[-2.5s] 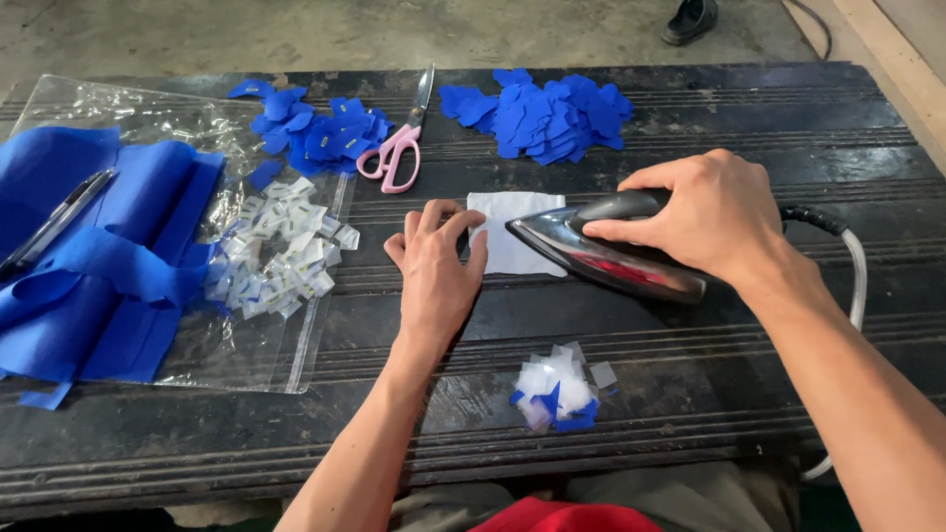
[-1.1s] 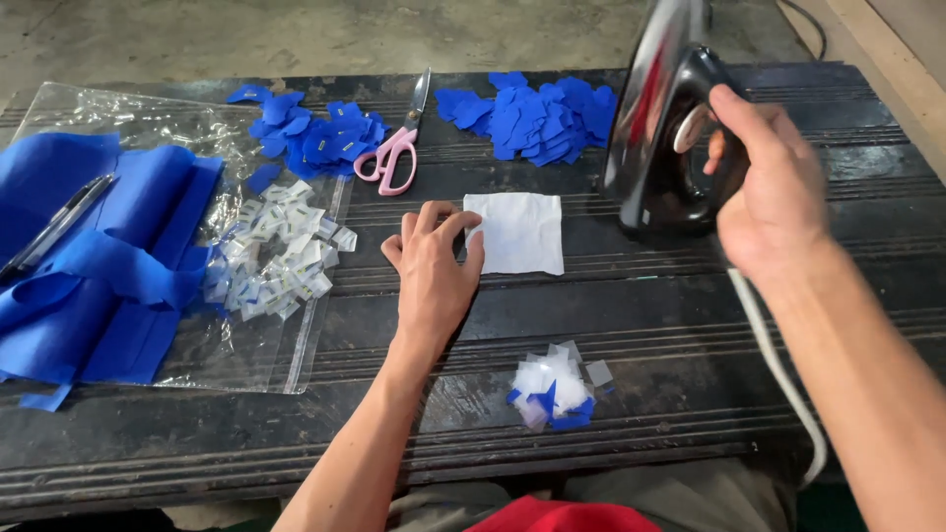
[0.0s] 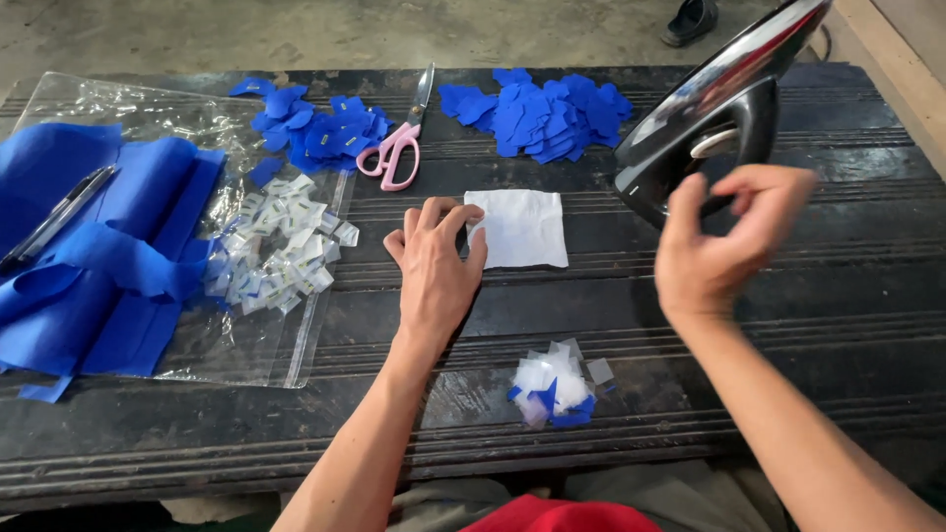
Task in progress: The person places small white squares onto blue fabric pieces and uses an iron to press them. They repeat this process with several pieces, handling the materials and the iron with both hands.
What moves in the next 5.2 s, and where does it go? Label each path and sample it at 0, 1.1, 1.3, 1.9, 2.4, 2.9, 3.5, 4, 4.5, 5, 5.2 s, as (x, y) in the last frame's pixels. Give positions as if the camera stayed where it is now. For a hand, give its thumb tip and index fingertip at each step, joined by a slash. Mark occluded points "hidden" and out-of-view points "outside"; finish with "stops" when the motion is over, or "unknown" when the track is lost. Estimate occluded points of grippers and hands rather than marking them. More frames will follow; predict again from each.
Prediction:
white square pressing cloth: (517, 229) (516, 229) (508, 207) (486, 192) (471, 186) (457, 187) (436, 178) stops
left hand: (479, 234)/(481, 220) (520, 268)/(511, 241) (491, 232)/(498, 235) (451, 239)/(463, 209) (492, 224)/(463, 198) (493, 223)/(451, 199) (469, 218)/(426, 195) (491, 226)/(481, 198) (515, 258)/(515, 234) (505, 252)/(504, 226) (506, 252)/(505, 226)
right hand: (705, 179)/(720, 198) (555, 233)/(534, 212) (578, 222)/(579, 206) (535, 252)/(530, 241) (537, 252)/(531, 241) (538, 251)/(530, 239) (537, 251)/(529, 239) (537, 253)/(529, 240) (527, 234)/(525, 219) (519, 241)/(523, 226) (517, 246)/(521, 226)

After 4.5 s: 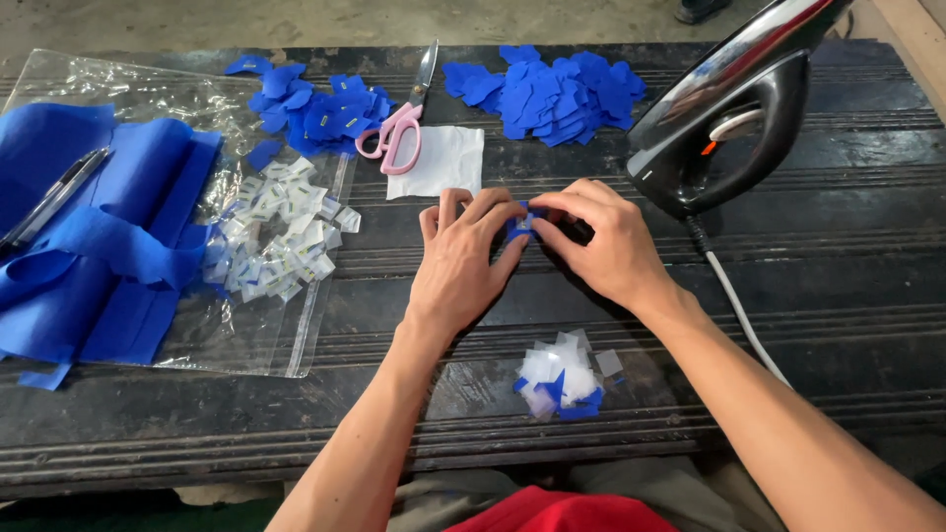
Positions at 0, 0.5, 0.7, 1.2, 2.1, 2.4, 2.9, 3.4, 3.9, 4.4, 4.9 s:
clear backing film square: (525, 223) (526, 221) (525, 221) (525, 221) (526, 223) (526, 226) (544, 288) (553, 344) hidden hidden hidden
left hand: (522, 244)/(522, 219) (512, 238)/(511, 211) (513, 238)/(512, 211) (513, 239)/(512, 210) (512, 240)/(513, 211) (514, 239)/(514, 210) (514, 239)/(515, 213) (513, 231)/(511, 215) (518, 236)/(524, 217) (516, 239)/(521, 204) (522, 244)/(513, 190)
right hand: (535, 220)/(534, 204) (527, 227)/(531, 211) (525, 232)/(529, 211) (527, 228)/(528, 210) (528, 231)/(529, 210) (533, 225)/(532, 216) (551, 283)/(556, 272) (550, 306)/(560, 291) (528, 210)/(531, 173) (527, 210)/(536, 185) (530, 208)/(539, 179)

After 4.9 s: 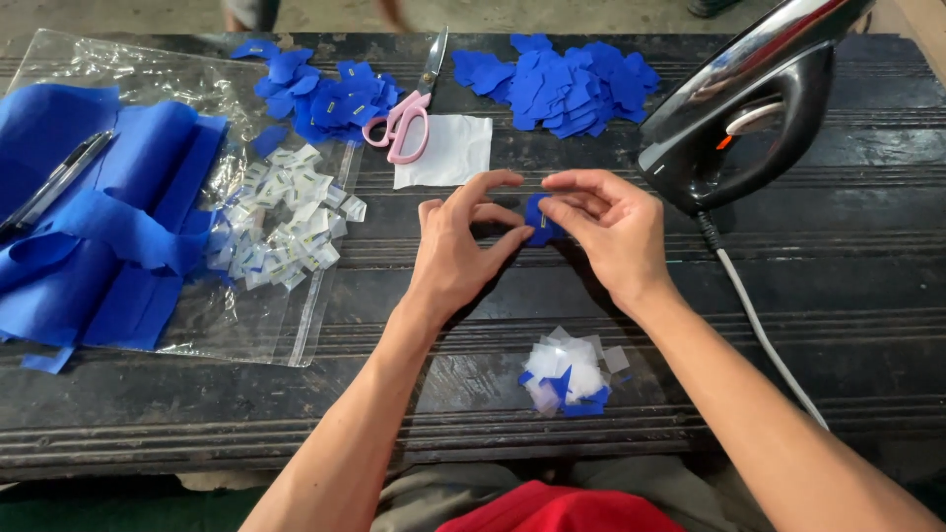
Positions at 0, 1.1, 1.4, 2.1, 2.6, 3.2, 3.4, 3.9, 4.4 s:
small blue fabric piece: (542, 219) (528, 214) (525, 212) (523, 207) (466, 152) (336, 104) (340, 101) hidden hidden
left hand: (531, 237)/(523, 181) (514, 214)/(513, 201) (509, 208)/(509, 200) (505, 191)/(509, 216) (450, 166)/(458, 164) (316, 109)/(306, 101) (311, 108)/(334, 110) (338, 119)/(348, 125) (348, 110)/(347, 97)
right hand: (540, 200)/(549, 170) (530, 215)/(536, 205) (537, 199)/(536, 207) (540, 200)/(544, 218) (537, 196)/(537, 216) (539, 209)/(534, 227) (537, 210)/(534, 229) (534, 207)/(533, 223) (533, 202)/(532, 216)

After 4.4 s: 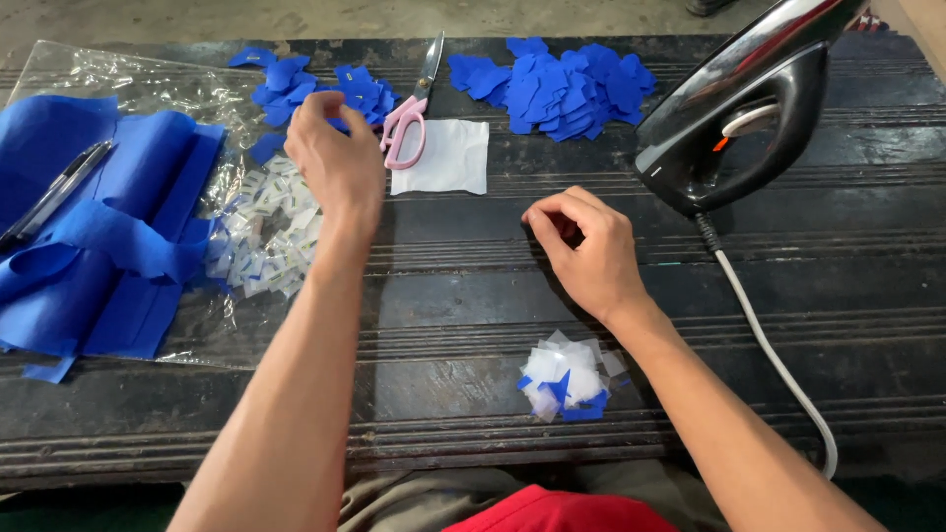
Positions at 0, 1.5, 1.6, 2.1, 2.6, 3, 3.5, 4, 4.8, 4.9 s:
small blue fabric piece: hidden hidden hidden (515, 167) (523, 180) (519, 183) (525, 188) (514, 207) (511, 210) (511, 195)
bunch of blue fabric cutouts: (556, 90) (553, 94) (552, 95) (553, 103) (553, 90) (553, 90) (553, 90) (553, 90) (557, 73) (560, 68)
left hand: (345, 118)/(344, 105) (469, 199)/(479, 195) (469, 198)/(479, 193) (473, 202)/(489, 185) (503, 222)/(532, 198) (501, 220)/(524, 204) (504, 222)/(527, 208) (502, 222)/(521, 216) (513, 230)/(519, 215) (513, 224)/(520, 211)
right hand: (530, 208)/(529, 222) (492, 191)/(492, 142) (492, 192)/(494, 144) (512, 220)/(515, 194) (545, 176)/(534, 148) (545, 191)/(527, 163) (550, 182)/(533, 154) (538, 182)/(509, 158) (525, 138)/(516, 110) (521, 115)/(516, 84)

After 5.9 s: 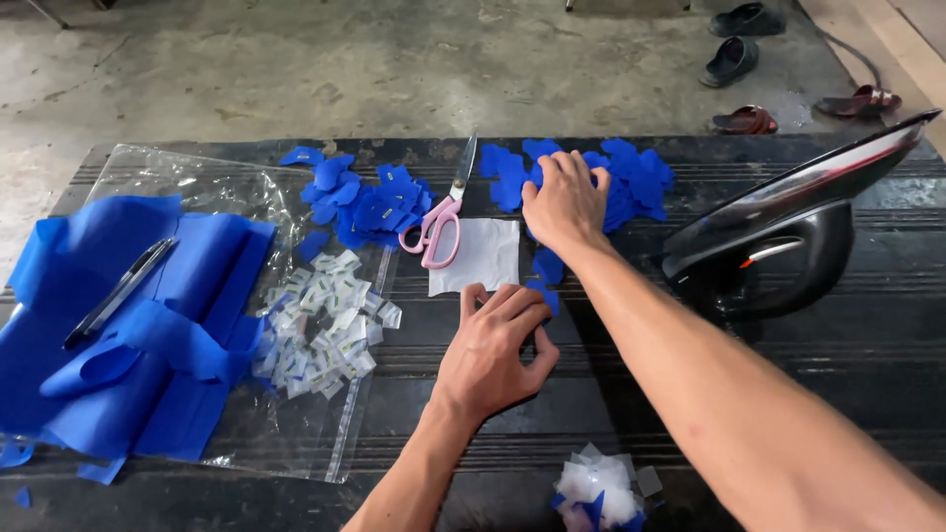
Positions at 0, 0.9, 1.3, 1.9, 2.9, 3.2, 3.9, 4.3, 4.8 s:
small blue fabric piece: (542, 297) (552, 326) (555, 324) (557, 327) (560, 338) (556, 344) (563, 349) stops
bunch of blue fabric cutouts: (587, 180) (585, 211) stops
left hand: (537, 331)/(547, 320) (538, 346)/(546, 348) (535, 343)/(554, 340) (536, 347)/(557, 347) (501, 322)/(520, 314) (504, 324)/(521, 314) (450, 320)/(460, 306) (408, 332)/(400, 326) (406, 326)/(406, 330)
right hand: (528, 183)/(542, 163) (561, 305)/(545, 301) (564, 332)/(561, 316) (578, 311)/(569, 277) (559, 339)/(565, 328) (562, 338)/(565, 326) (566, 334)/(565, 324) stops

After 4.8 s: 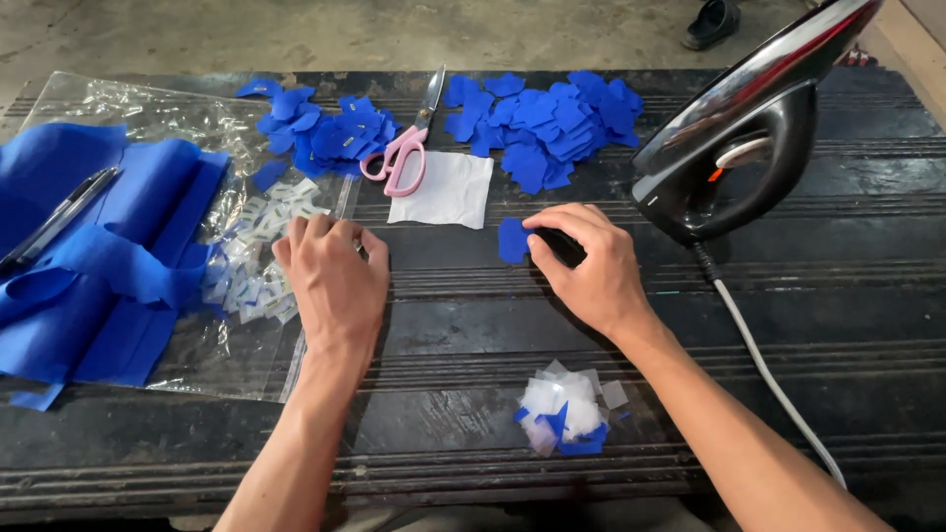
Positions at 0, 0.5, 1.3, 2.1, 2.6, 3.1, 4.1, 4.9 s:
left hand: (361, 239)/(361, 243) (372, 195)/(375, 197) (518, 219)/(520, 211) (509, 222)/(516, 214) (514, 225)/(520, 215) (520, 223)/(515, 208) (515, 224)/(516, 218) (518, 237)/(511, 227)

